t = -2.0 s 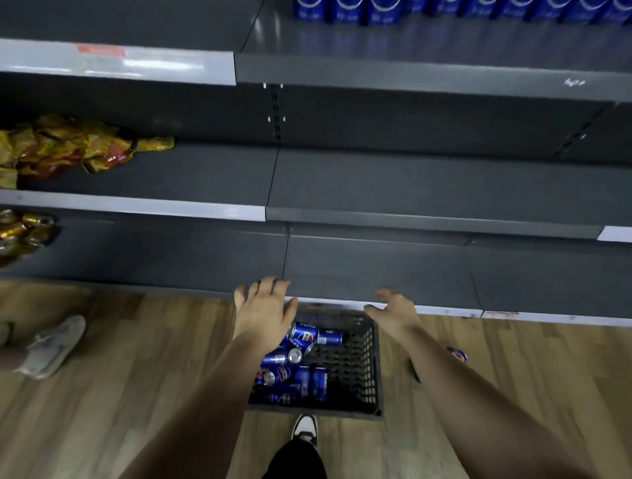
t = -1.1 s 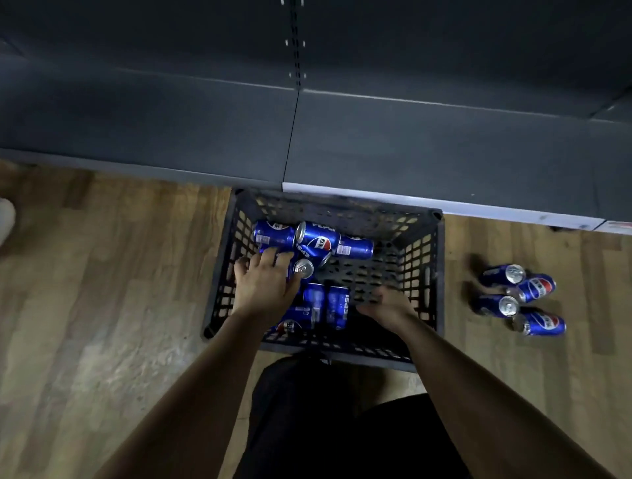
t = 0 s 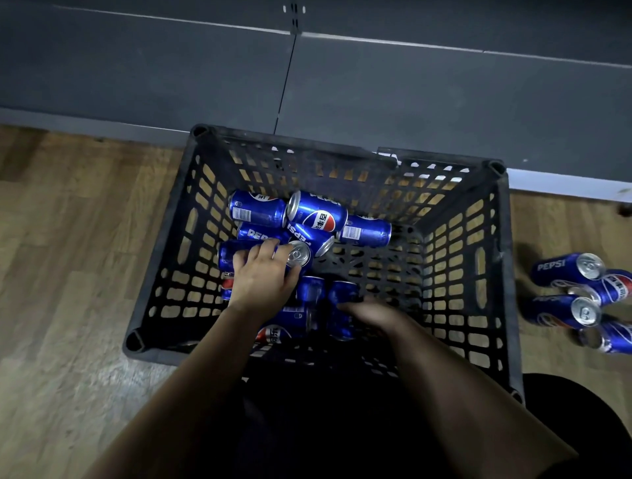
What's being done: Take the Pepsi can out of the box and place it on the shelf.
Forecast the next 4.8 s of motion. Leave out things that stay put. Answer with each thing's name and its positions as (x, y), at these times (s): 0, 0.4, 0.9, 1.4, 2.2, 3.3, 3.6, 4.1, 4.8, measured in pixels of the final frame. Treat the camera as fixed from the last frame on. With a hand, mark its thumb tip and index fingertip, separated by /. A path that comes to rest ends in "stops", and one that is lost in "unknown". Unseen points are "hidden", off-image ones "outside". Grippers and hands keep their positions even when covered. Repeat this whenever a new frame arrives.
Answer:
blue Pepsi can: (343, 307) (343, 309) (342, 307) (343, 305) (406, 259) hidden hidden hidden hidden
left hand: (296, 261)/(289, 244) (293, 260)/(290, 244) (294, 263)/(291, 248) (296, 263)/(292, 246) (288, 204)/(281, 182) unknown
right hand: (339, 313)/(343, 316) (334, 317)/(343, 312) (334, 306)/(346, 315) (330, 307)/(348, 304) (365, 261)/(383, 257) unknown

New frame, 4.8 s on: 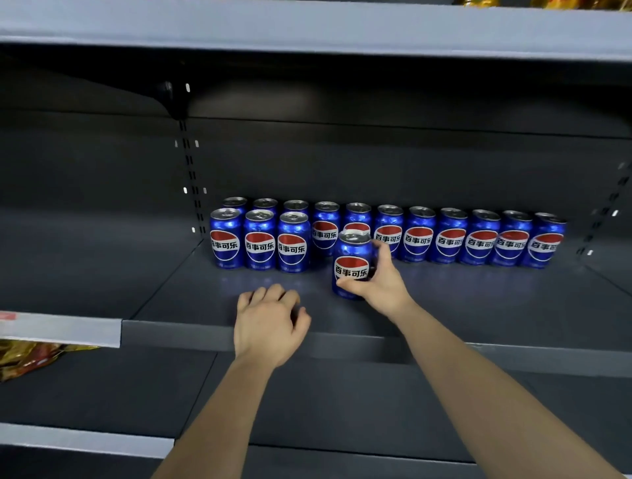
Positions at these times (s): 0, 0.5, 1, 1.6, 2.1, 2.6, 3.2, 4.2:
blue Pepsi can: (354, 264) (334, 251) (330, 246) stops
left hand: (300, 308)/(295, 312) (300, 307)/(294, 314) (299, 307)/(292, 313) (296, 306)/(291, 311) (286, 329)/(282, 319) outside outside outside
right hand: (338, 284)/(363, 245) (324, 272)/(344, 241) (326, 274)/(347, 260) (329, 267)/(337, 274) (338, 290)/(339, 285) outside outside outside

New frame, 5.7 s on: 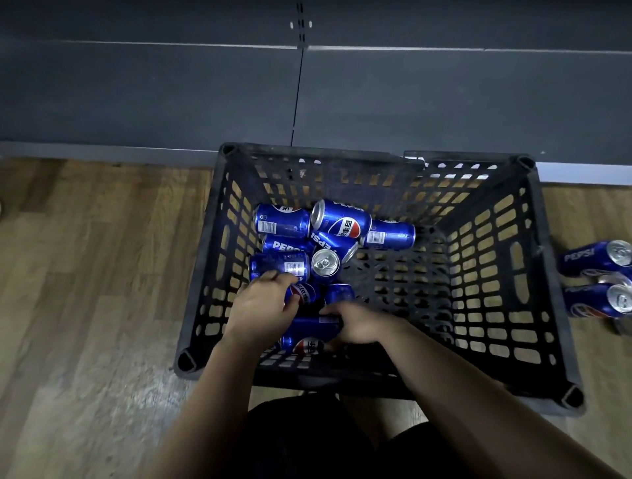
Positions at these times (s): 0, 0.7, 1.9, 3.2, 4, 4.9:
blue Pepsi can: (311, 329) (450, 204) hidden hidden hidden hidden
right hand: (324, 353)/(320, 322) (480, 221)/(489, 194) unknown

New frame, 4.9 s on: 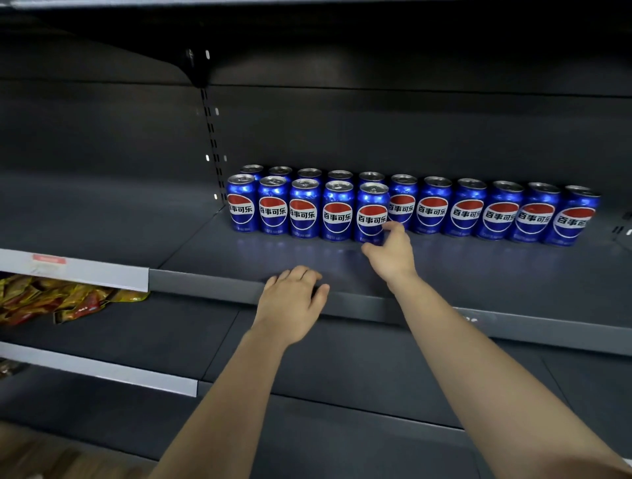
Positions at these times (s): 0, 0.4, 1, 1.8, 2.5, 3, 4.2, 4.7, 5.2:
left hand: (324, 283)/(319, 274) (283, 342)/(286, 307) outside/(146, 471) outside outside outside outside outside outside/(179, 469)
right hand: (365, 247)/(383, 226) (356, 298)/(361, 278) outside outside outside outside outside outside outside

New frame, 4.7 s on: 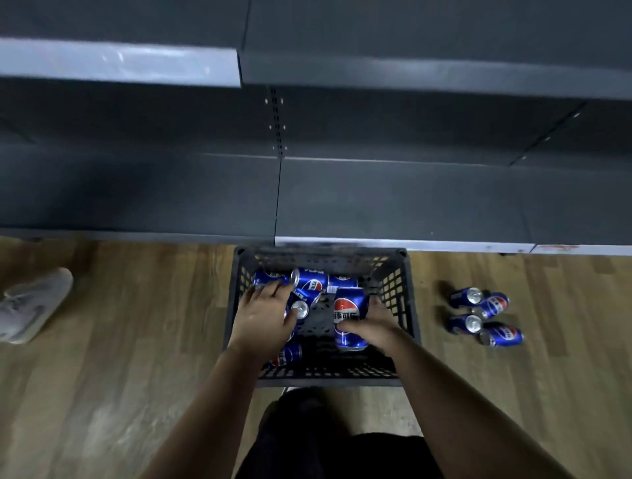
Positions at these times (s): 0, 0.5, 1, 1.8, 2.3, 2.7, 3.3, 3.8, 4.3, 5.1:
blue Pepsi can: (350, 318) (510, 95) hidden hidden hidden hidden hidden outside outside outside
left hand: (295, 303)/(292, 275) (347, 98)/(340, 33) unknown
right hand: (335, 326)/(360, 305) (416, 201)/(440, 149) unknown

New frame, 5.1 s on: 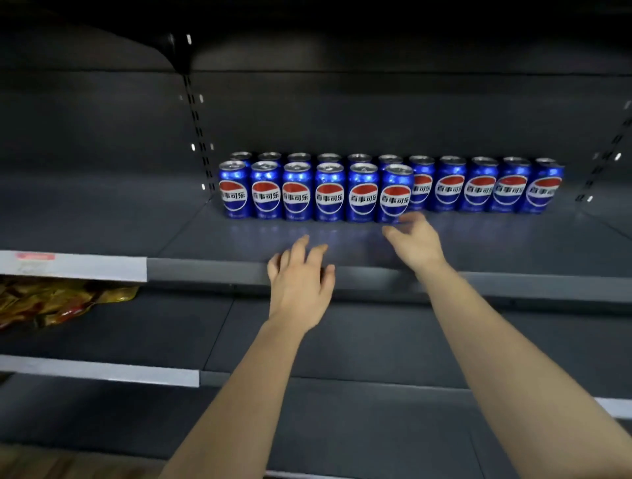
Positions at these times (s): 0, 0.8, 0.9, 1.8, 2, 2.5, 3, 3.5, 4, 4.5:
left hand: (327, 264)/(323, 243) outside/(168, 464) outside outside outside outside outside outside outside outside
right hand: (385, 229)/(401, 219) outside/(260, 476) outside outside outside outside outside outside outside outside

